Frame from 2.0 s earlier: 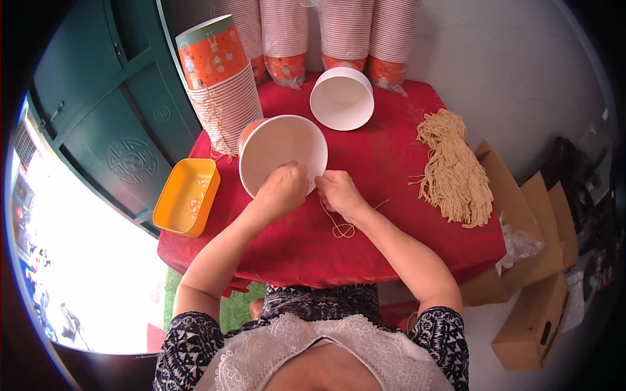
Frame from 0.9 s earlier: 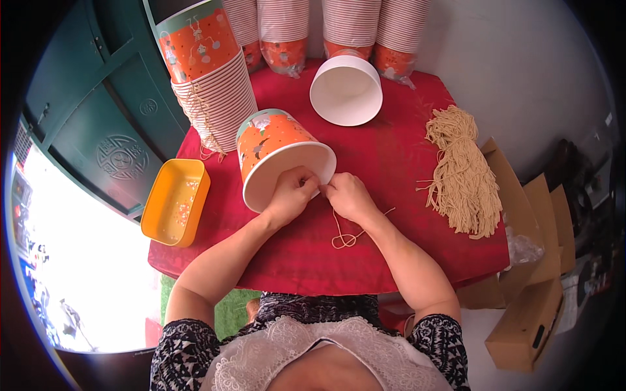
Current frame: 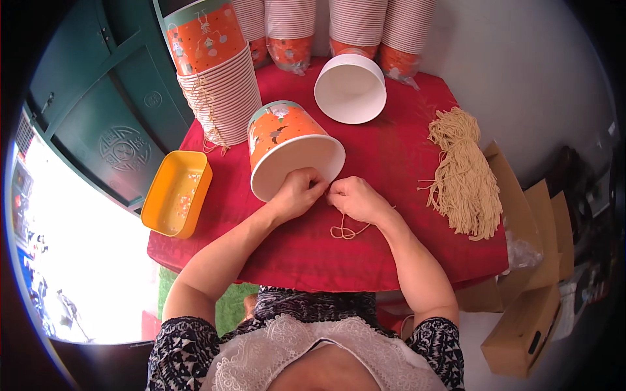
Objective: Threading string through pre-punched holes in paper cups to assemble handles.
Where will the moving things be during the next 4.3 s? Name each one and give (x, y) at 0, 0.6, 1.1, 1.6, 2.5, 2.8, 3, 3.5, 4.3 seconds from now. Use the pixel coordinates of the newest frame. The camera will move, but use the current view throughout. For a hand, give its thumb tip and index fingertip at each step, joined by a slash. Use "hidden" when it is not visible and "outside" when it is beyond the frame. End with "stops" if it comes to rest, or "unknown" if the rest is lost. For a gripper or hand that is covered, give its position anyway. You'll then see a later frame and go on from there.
left hand: (325, 183)/(321, 187) (325, 195)/(324, 189) (324, 192)/(323, 188) (319, 193)/(319, 190) (323, 187)/(320, 186) (321, 187)/(317, 186) (318, 190)/(317, 188) (320, 188)/(319, 186) (315, 184)/(314, 178)
right hand: (332, 197)/(335, 201) (331, 194)/(335, 203) (340, 174)/(340, 183) (335, 182)/(330, 175) (333, 184)/(335, 184) (332, 188)/(333, 186) (335, 182)/(334, 179) (329, 177)/(328, 174) (331, 174)/(326, 169)

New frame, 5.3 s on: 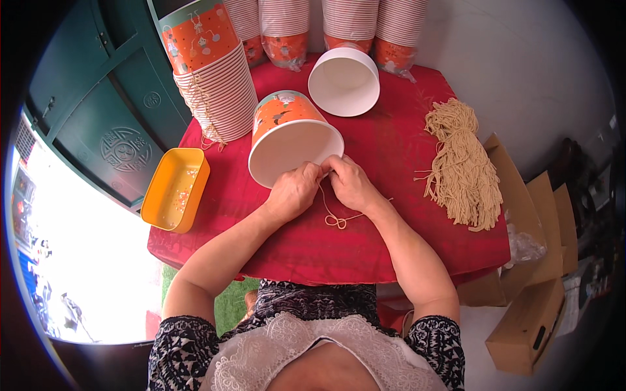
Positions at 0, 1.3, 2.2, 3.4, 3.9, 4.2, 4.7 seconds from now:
left hand: (318, 179)/(315, 175) (316, 177)/(312, 172) (318, 179)/(313, 176) (303, 170)/(303, 168) stops

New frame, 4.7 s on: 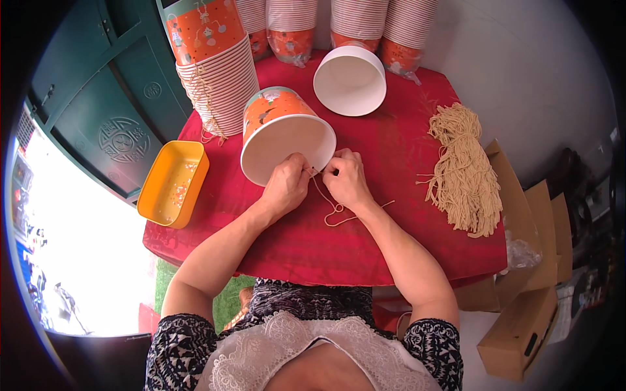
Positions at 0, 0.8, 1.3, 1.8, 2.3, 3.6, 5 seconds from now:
piece of tan string: (335, 210) (328, 208) (325, 203) (324, 203) (325, 203) (386, 205) (387, 205)
left hand: (307, 170)/(303, 169) (315, 169)/(312, 171) (312, 163)/(310, 168) (316, 162)/(311, 166) (316, 171)/(315, 171) (319, 175)/(318, 174) (313, 171)/(311, 175)

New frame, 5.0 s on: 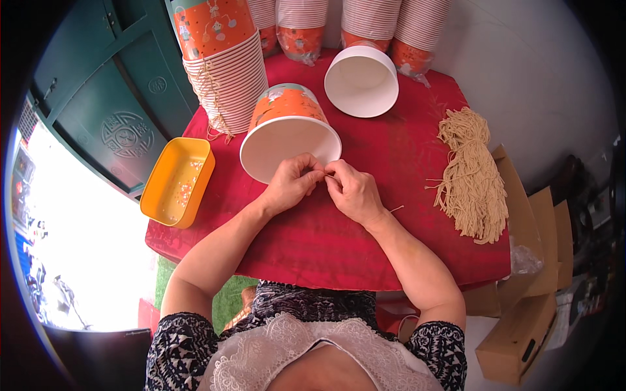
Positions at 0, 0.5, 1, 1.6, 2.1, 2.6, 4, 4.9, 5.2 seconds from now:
piece of tan string: (396, 209) (396, 209) (395, 209) (396, 209) (396, 210) (396, 209) (354, 218) stops
left hand: (323, 173)/(320, 176) (321, 169)/(320, 175) (311, 166)/(316, 166) (318, 179)/(318, 176) (317, 177)/(319, 176) (317, 177)/(318, 175) (322, 182)/(321, 176) (315, 179)/(313, 177) (313, 180)/(313, 172)
right hand: (330, 176)/(332, 171) (328, 176)/(331, 172) (329, 173)/(331, 170) (330, 173)/(333, 171) (329, 173)/(332, 172) (330, 175)/(331, 174) (330, 174)/(331, 174) (344, 164)/(346, 165) (334, 165)/(339, 169)

